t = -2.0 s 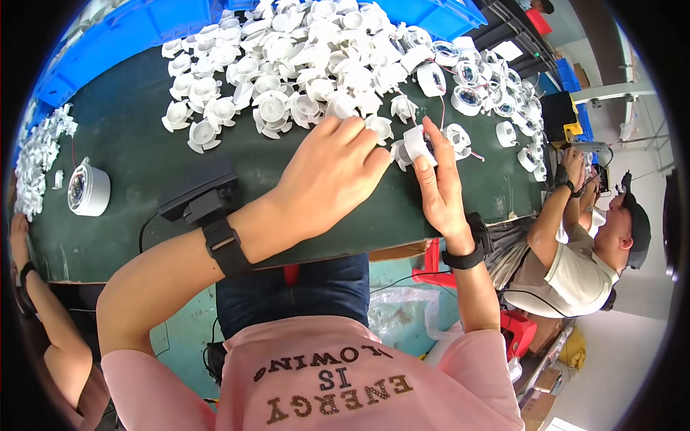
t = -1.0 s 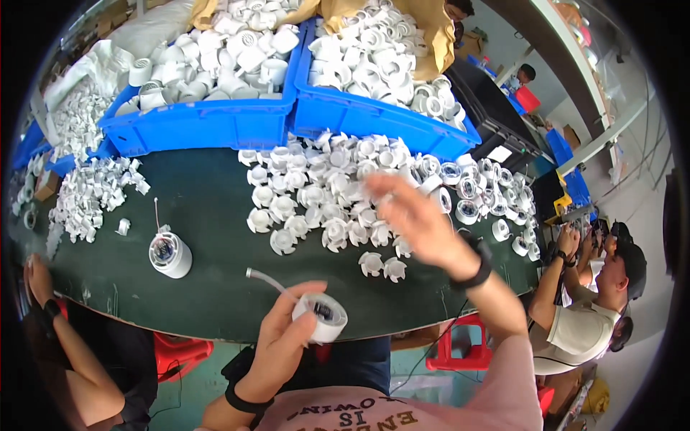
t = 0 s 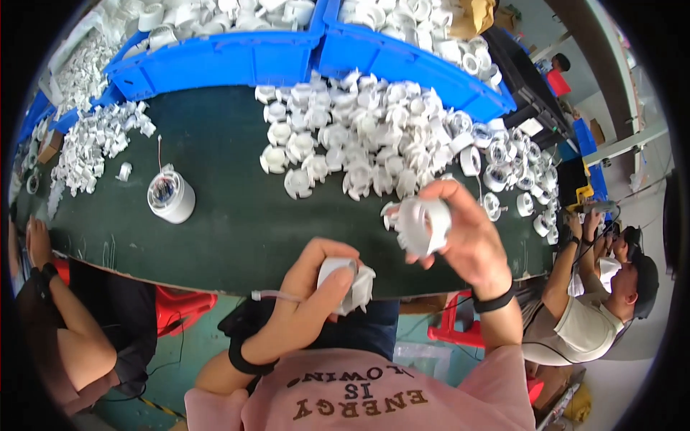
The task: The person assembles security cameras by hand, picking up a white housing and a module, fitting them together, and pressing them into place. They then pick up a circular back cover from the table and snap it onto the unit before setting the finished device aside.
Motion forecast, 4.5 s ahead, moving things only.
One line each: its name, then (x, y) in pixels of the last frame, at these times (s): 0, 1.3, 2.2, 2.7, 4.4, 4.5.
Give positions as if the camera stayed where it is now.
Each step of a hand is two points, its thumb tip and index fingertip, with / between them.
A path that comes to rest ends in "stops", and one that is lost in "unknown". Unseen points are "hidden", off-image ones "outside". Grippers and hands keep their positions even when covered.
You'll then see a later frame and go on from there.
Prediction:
round white wired module: (336, 280) (361, 299) (431, 271) (422, 278) (338, 269) (310, 257)
white ring housing: (424, 225) (378, 300) (434, 256) (417, 264) (348, 261) (325, 253)
white vented back cover: hidden hidden hidden hidden (327, 244) (308, 231)
left hand: (343, 266)/(353, 261) (360, 272)/(369, 274) (382, 167)/(388, 126) (281, 11)/(273, 22) (343, 263)/(331, 232) (312, 245)/(307, 226)
right hand: (445, 232)/(420, 193) (370, 312)/(389, 268) (415, 280)/(440, 259) (399, 287)/(439, 248) (423, 278)/(439, 236) (448, 259)/(462, 222)

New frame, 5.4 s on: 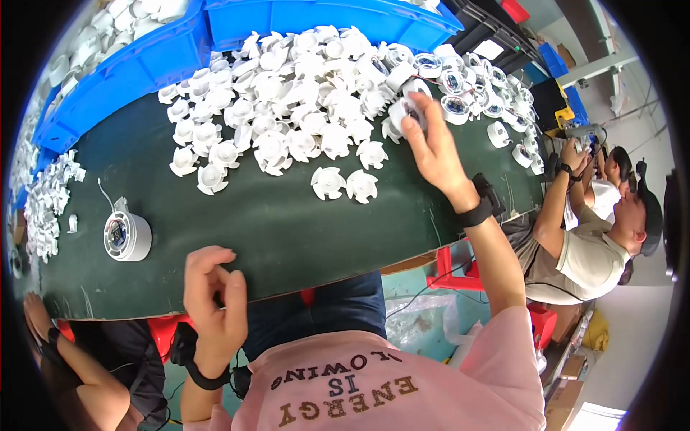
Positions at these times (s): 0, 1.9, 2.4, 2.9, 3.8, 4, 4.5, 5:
round white wired module: (406, 113) (231, 264) (275, 285) (282, 286) (302, 290) (306, 288) (382, 258) (379, 257)
white plastic impeller: (392, 128) (252, 284) hidden hidden hidden hidden hidden hidden
white ring housing: hidden (337, 127) (310, 281) (316, 282) (339, 292) (341, 290) (381, 235) (373, 238)
left hand: (229, 274)/(225, 255) (183, 257)/(239, 209) (271, 270)/(277, 245) (275, 272)/(291, 252) (299, 283)/(309, 255) (309, 286)/(314, 255) (384, 313)/(372, 215) (170, 16)/(152, 9)
right hand: (414, 122)/(415, 103) (337, 113)/(352, 81) (306, 306)/(298, 247) (307, 319)/(313, 247) (332, 321)/(328, 250) (327, 325)/(330, 252) (348, 280)/(376, 201) (343, 271)/(394, 215)

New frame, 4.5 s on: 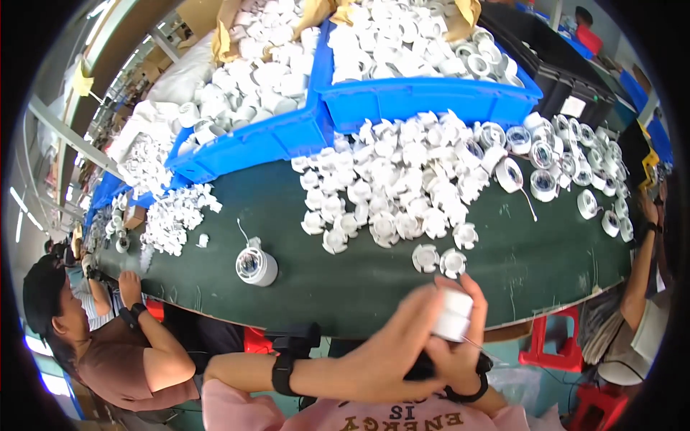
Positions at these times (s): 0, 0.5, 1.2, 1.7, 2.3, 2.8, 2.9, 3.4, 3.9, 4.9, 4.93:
round white wired module: (451, 324) (453, 325) (457, 303) (417, 335) (404, 343) (297, 287) (287, 279) (264, 265) stops
round white wired module: (509, 175) (509, 175) (509, 175) (509, 175) (509, 175) (508, 172) (511, 166) (485, 231) (519, 233) (349, 308) (350, 308)
white plastic impeller: (465, 235) (465, 235) (465, 235) (465, 235) (465, 235) (465, 235) (465, 235) (475, 233) (503, 240) (366, 314) (369, 313)
white ring housing: (455, 306) (456, 305) (452, 290) (401, 340) (393, 343) (308, 291) (298, 283) (274, 270) stops
white vented back cover: hidden hidden (300, 108) (385, 332) (377, 341) (292, 279) (285, 272) stops
left hand: (439, 367)/(444, 290) (293, 89)/(273, 79) (315, 131)/(299, 114) (407, 357)/(410, 305) (388, 357)/(391, 312) (290, 277)/(294, 260) (279, 270)/(284, 256) (278, 295)/(265, 270) (364, 324)/(364, 298) (343, 312)/(353, 277) (344, 312)/(355, 277)
right hand: (422, 337)/(460, 277) (424, 330)/(472, 291) (440, 321)/(472, 279) (408, 367)/(421, 301) (398, 367)/(411, 310) (501, 189)/(508, 162) (507, 179)/(513, 154) (490, 242)/(485, 213) (519, 241)/(520, 212) (450, 102)/(436, 75) (461, 75)/(450, 52)

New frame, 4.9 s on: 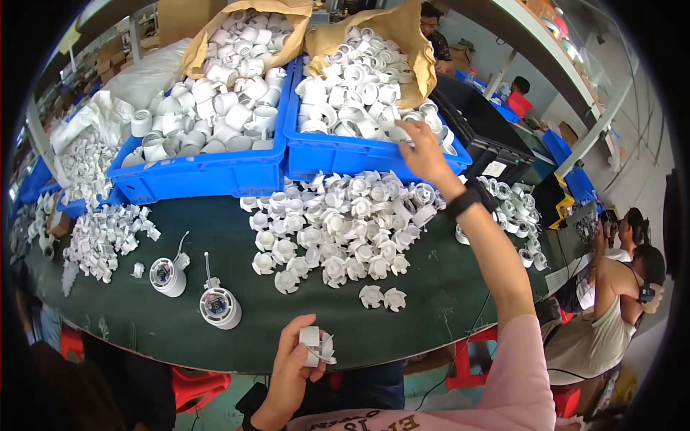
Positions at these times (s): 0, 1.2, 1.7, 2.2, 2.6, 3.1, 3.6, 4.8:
round white wired module: (309, 345) (351, 358) (357, 366) (359, 370) (368, 369) (420, 328) (417, 334) (401, 354)
white ring housing: (401, 134) (365, 355) (368, 363) (368, 368) (373, 367) (408, 319) (398, 327) (375, 358)
left hand: (305, 349)/(307, 317) (353, 357)/(346, 338) (358, 369)/(353, 346) (357, 378)/(354, 351) (368, 374)/(364, 350) (393, 367)/(398, 303) (229, 123)/(230, 119) (347, 387)/(354, 327)
right hand: (402, 144)/(398, 123) (371, 340)/(365, 341) (373, 357)/(370, 346) (376, 361)/(372, 352) (380, 362)/(367, 350) (396, 349)/(419, 307) (387, 347)/(416, 318) (391, 380)/(389, 332)

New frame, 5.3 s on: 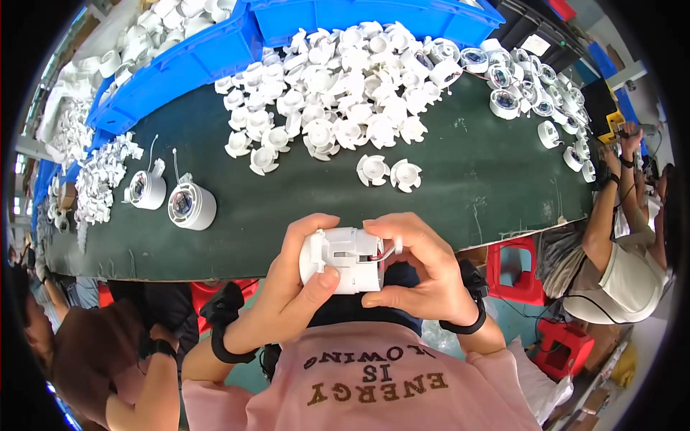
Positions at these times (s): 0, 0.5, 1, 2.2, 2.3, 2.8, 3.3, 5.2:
round white wired module: (370, 261) (369, 249) (292, 256) hidden hidden hidden hidden hidden
round white wired module: (503, 103) (503, 103) hidden (463, 170) (469, 167) (482, 169) (463, 169) hidden
white plastic impeller: (405, 176) (405, 176) (405, 176) (454, 174) (460, 171) (461, 176) (454, 172) hidden
white ring housing: (345, 262) (353, 247) (282, 257) hidden hidden hidden hidden hidden
white vented back cover: (316, 260) (335, 243) (270, 251) hidden hidden hidden hidden hidden
left hand: (342, 276)/(331, 218) (355, 275)/(337, 215) (292, 254)/(267, 233) (337, 267)/(333, 259) (330, 252)/(326, 243) (313, 245)/(315, 238) (315, 243)/(317, 238) (298, 267)/(326, 274)
right hand: (366, 304)/(369, 224) (357, 288)/(366, 223) (510, 109)/(513, 86) (467, 171)/(467, 143) (474, 170)/(475, 141) (493, 177)/(496, 142) (468, 178)/(469, 147) outside

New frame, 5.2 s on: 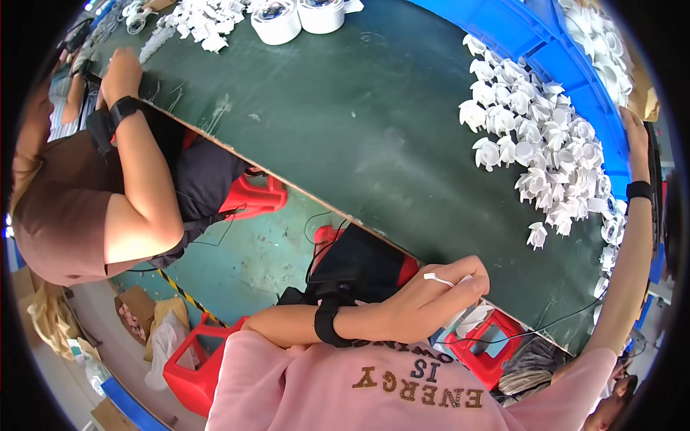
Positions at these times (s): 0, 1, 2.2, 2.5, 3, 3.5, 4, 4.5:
round white wired module: hidden (492, 301) (509, 297) (527, 318) (521, 261) (537, 305) (524, 310) (526, 321)
white plastic impeller: hidden (502, 308) hidden hidden (539, 256) hidden hidden hidden
white ring housing: hidden (513, 312) (513, 303) (543, 327) (533, 259) (548, 294) (535, 303) (532, 297)
left hand: (478, 282)/(477, 295) (508, 287)/(502, 279) (519, 297)/(522, 267) (548, 308)/(544, 284) (539, 228)/(550, 244) (547, 270)/(543, 251) outside (504, 239)/(553, 203)
right hand: (622, 107)/(623, 106) (522, 318)/(519, 283) (517, 304)/(523, 276) (547, 328)/(559, 276) (566, 294)/(579, 262) (527, 304)/(551, 297) (512, 309)/(546, 305) (505, 323)/(558, 282)

